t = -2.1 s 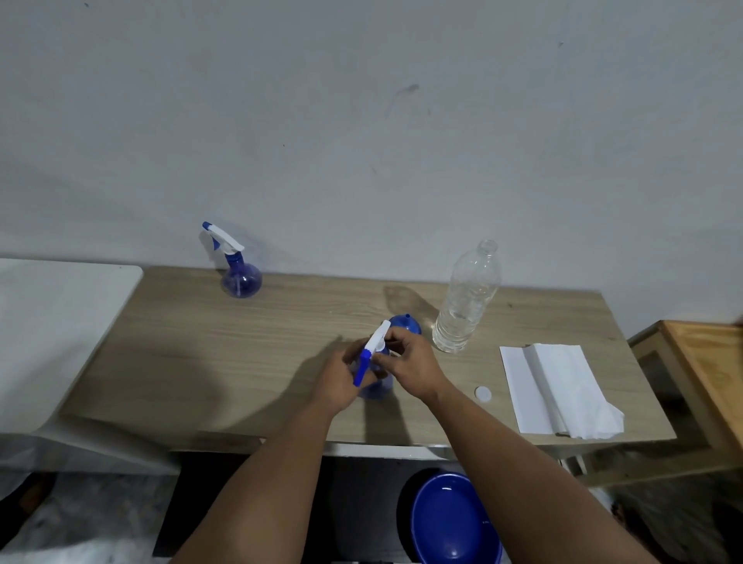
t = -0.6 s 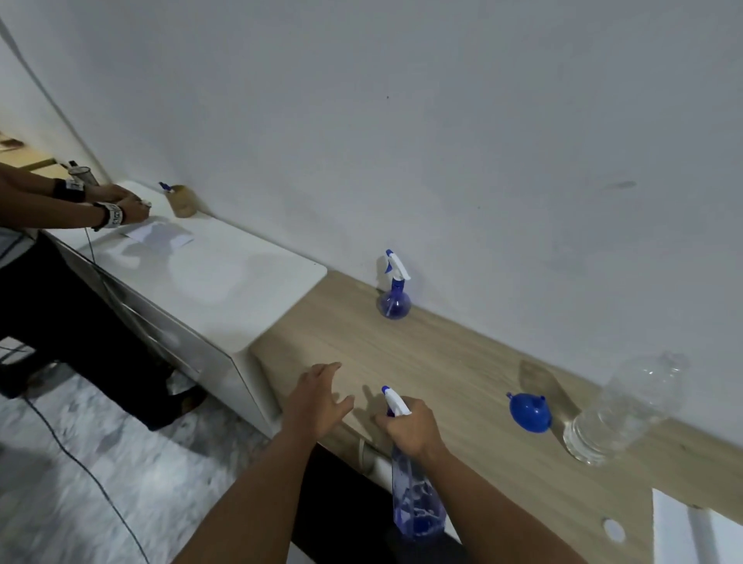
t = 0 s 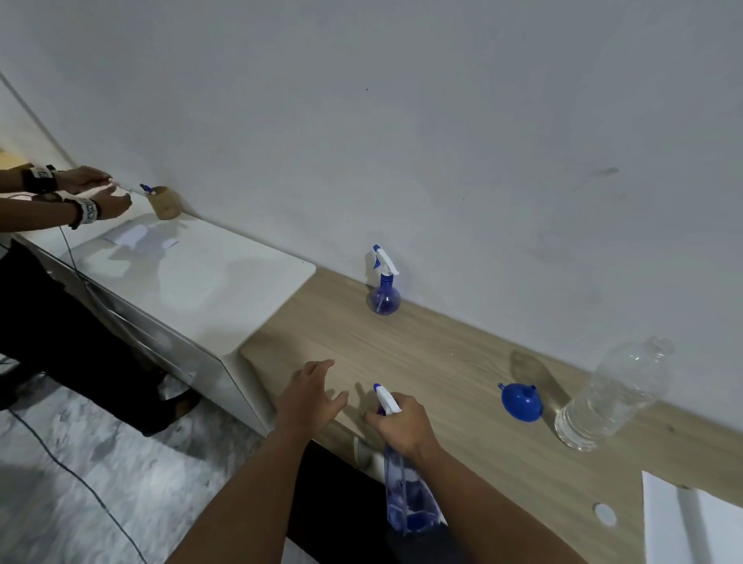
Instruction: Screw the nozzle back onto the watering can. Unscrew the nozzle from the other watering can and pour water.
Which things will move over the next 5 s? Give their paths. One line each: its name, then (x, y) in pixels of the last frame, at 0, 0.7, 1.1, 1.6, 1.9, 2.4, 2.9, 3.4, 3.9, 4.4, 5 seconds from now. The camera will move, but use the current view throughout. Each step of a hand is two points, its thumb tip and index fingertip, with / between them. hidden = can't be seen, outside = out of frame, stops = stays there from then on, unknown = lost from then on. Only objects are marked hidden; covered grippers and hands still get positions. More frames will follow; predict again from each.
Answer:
tall blue spray bottle: (405, 474) (407, 400) (428, 318) (430, 293) (427, 299) stops
round blue spray bottle body: (384, 298) (384, 298) (384, 298) (384, 298) (384, 298) (384, 298) (380, 299) (380, 339) (488, 444) (504, 471) (505, 472)
white and blue spray nozzle with tube: (385, 262) (385, 262) (385, 262) (385, 262) (385, 262) (385, 262) (385, 261) (384, 307) (509, 417) (525, 441) (522, 440)
left hand: (347, 395)/(331, 361) (385, 421)/(378, 385) (434, 357)/(425, 326) (432, 316)/(421, 293) (416, 312)/(417, 301) (374, 313)/(372, 302) (371, 293)/(376, 286) (379, 343)/(384, 334) (476, 451)/(495, 433) (501, 475)/(507, 463) (506, 467)/(511, 453)
right hand: (368, 415)/(385, 422) (394, 353)/(410, 364) (412, 289)/(429, 290) (423, 281)/(432, 280) (419, 289)/(430, 284) (409, 307)/(406, 312) (378, 276)/(386, 279) (374, 325)/(383, 319) (488, 426)/(504, 426) (510, 456)/(529, 447) (511, 461)/(519, 445)

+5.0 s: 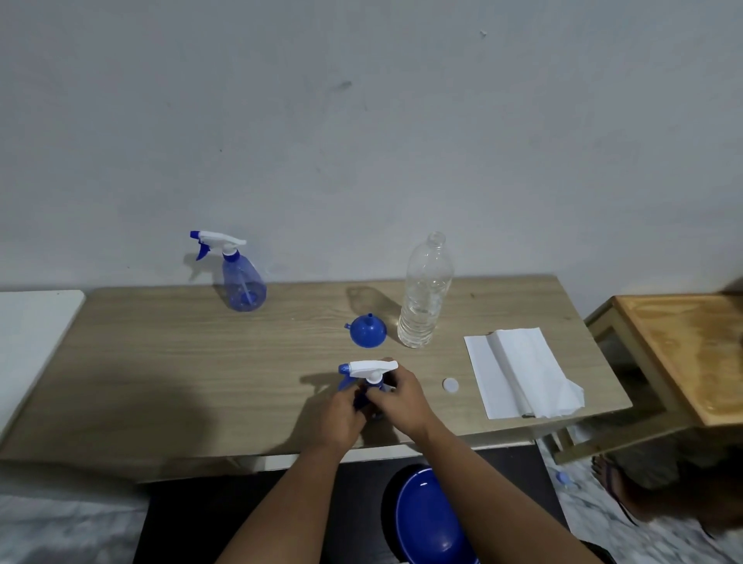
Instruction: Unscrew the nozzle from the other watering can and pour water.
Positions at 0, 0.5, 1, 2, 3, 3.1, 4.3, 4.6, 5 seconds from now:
round blue spray bottle body: (369, 402) (363, 402) (361, 400) (353, 399) (352, 386) (350, 386) (353, 380) (359, 385) (359, 392)
white and blue spray nozzle with tube: (369, 370) (363, 370) (362, 367) (396, 369) (389, 377) stops
blue funnel: (368, 330) (368, 330) (368, 330) (368, 330) (359, 330) (358, 329) (353, 323) (354, 341) (360, 355)
left hand: (365, 402)/(366, 385) (355, 407)/(362, 391) (358, 406)/(360, 391) (362, 409)/(355, 387) (361, 388)/(346, 366) (359, 385)/(345, 360) (362, 391)/(354, 381) (366, 395)/(360, 379) (364, 386)/(362, 390)
right hand: (368, 393)/(370, 375) (362, 394)/(365, 375) (363, 400)/(365, 368) (399, 385)/(404, 396) (358, 328)/(365, 307) (361, 338)/(367, 320) (345, 337)/(366, 318) (349, 364)/(364, 338) (340, 387)/(367, 327)

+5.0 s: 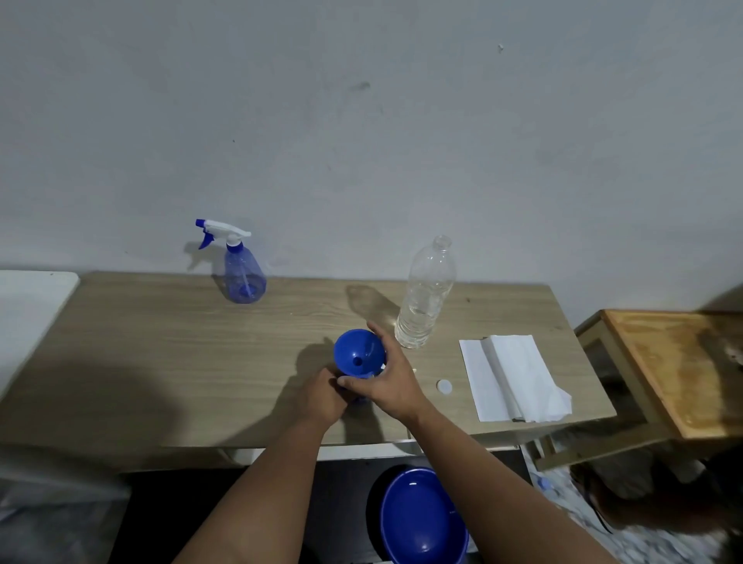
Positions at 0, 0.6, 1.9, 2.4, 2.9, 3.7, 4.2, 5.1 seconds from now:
round blue spray bottle body: (355, 390) (353, 387) (360, 389) (355, 396) (352, 399) stops
clear plastic water bottle: (425, 294) (425, 294) (440, 298) (458, 299) (441, 365) (450, 434) (458, 433) (457, 423)
left hand: (361, 384)/(358, 388) (361, 392)/(358, 387) (376, 385)/(343, 324) (369, 397)/(342, 336) (362, 393)/(346, 344) (371, 388)/(355, 341) (367, 387)/(350, 342) (365, 387)/(354, 344)
right hand: (339, 383)/(367, 326) (338, 381)/(374, 322) (424, 285)/(451, 278) (448, 269)/(477, 259) (421, 331)/(428, 296) (405, 403)/(405, 378) (408, 406)/(408, 381) (401, 411)/(404, 384)

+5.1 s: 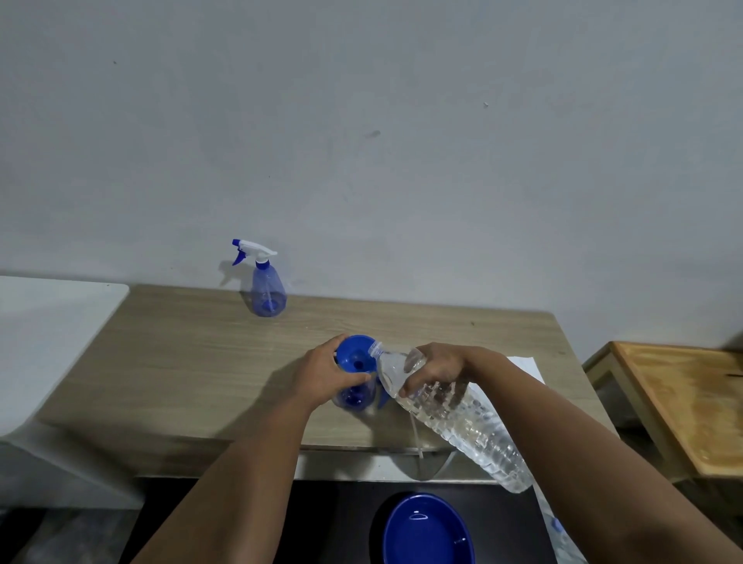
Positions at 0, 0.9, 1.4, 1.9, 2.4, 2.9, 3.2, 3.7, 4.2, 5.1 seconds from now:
round blue spray bottle body: (355, 393) (354, 391) (353, 391) (354, 391) (356, 390) (355, 387) (355, 387) (355, 388) (345, 382) (352, 384)
blue funnel: (356, 355) (357, 352) (356, 352) (356, 352) (357, 352) (358, 351) (357, 352) (360, 352) (347, 347) (359, 340)
clear plastic water bottle: (453, 416) (451, 412) (451, 412) (450, 411) (439, 357) (432, 312) (424, 319) (425, 321) (418, 308) (418, 308)
left hand: (371, 381)/(363, 343) (370, 380)/(357, 342) (369, 380)/(360, 343) (369, 379)/(362, 344) (376, 380)/(363, 340) (368, 380)/(361, 339) (368, 381)/(360, 339) (363, 384)/(349, 339) (345, 384)/(341, 344) (356, 377)/(354, 378)
right hand: (402, 401)/(407, 382) (404, 401)/(406, 381) (406, 400)/(409, 381) (404, 397)/(405, 377) (423, 336)/(437, 313) (417, 299)/(443, 277) (406, 315)/(437, 285) (406, 351)/(433, 337) (387, 342)/(390, 347) (364, 361)/(371, 331)

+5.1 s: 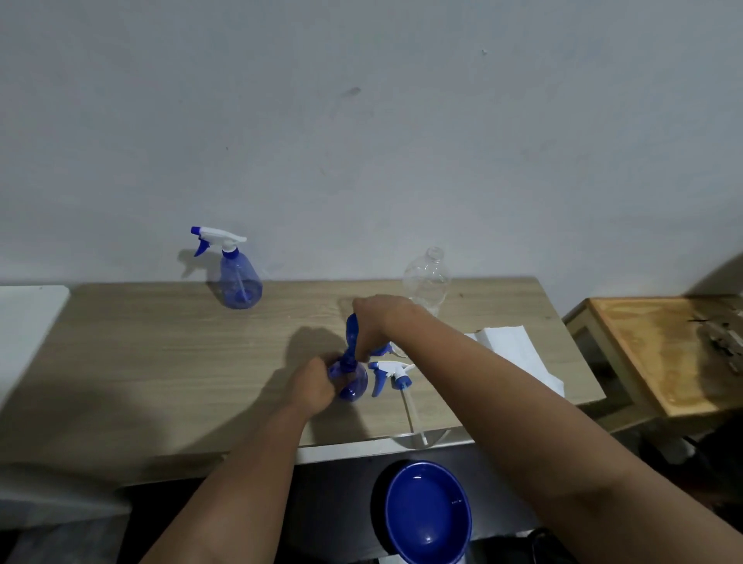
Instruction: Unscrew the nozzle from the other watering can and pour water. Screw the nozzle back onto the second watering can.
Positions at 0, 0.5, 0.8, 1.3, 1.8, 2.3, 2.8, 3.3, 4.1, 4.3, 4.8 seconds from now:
round blue spray bottle body: (348, 380) (331, 381) (329, 380) (326, 384) (334, 386) (344, 388) (342, 393) stops
white and blue spray nozzle with tube: (391, 371) (391, 371) (391, 371) (382, 368) (383, 371) (354, 281) (346, 359) (340, 362) stops
left hand: (353, 373)/(349, 373) (337, 379)/(330, 373) (332, 381)/(331, 368) (328, 386)/(323, 368) (338, 389)/(335, 371) (351, 395)/(341, 385) (339, 401)/(346, 381) (332, 403)/(332, 400) (336, 400)/(330, 399) (336, 401)/(328, 402) (343, 401)/(335, 399)
right hand: (363, 358)/(365, 322) (343, 354)/(366, 328) (339, 353)/(361, 344) (392, 373)/(403, 370) (393, 380)/(400, 380) (350, 304)/(349, 291) (348, 384)/(342, 369) (336, 387)/(343, 366) (341, 383)/(346, 369) (339, 385)/(347, 361) (336, 388)/(347, 368)

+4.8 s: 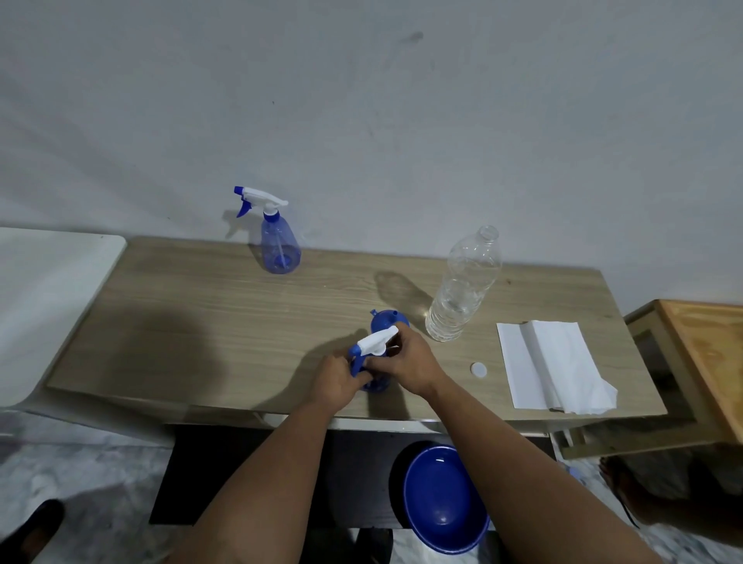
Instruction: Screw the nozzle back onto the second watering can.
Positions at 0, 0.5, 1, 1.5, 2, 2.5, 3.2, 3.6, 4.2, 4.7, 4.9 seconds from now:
round blue spray bottle body: (373, 373) (372, 374) (371, 374) (372, 374) (371, 374) (376, 373) (375, 372) (378, 399) (323, 442) stops
white and blue spray nozzle with tube: (374, 343) (371, 335) (374, 344) (373, 342) (373, 342) (378, 345) (378, 342) (385, 319) (262, 380) (270, 376) (269, 372)
left hand: (371, 378)/(363, 374) (368, 379)/(371, 369) (368, 378)/(362, 380) (366, 378)/(364, 376) (370, 375)/(366, 376) (379, 379)/(370, 377) (376, 379)/(372, 370) (329, 380)/(296, 347) (211, 394)/(180, 372) (220, 389)/(191, 368) (218, 386)/(185, 363)
right hand: (365, 364)/(378, 346) (362, 366)/(380, 348) (363, 363)/(381, 345) (369, 362)/(377, 341) (370, 362)/(375, 338) (374, 365)/(386, 341) (368, 362)/(381, 351) (372, 342)/(371, 331) (262, 393)/(267, 396) (261, 390)/(276, 394) (253, 388)/(277, 391)

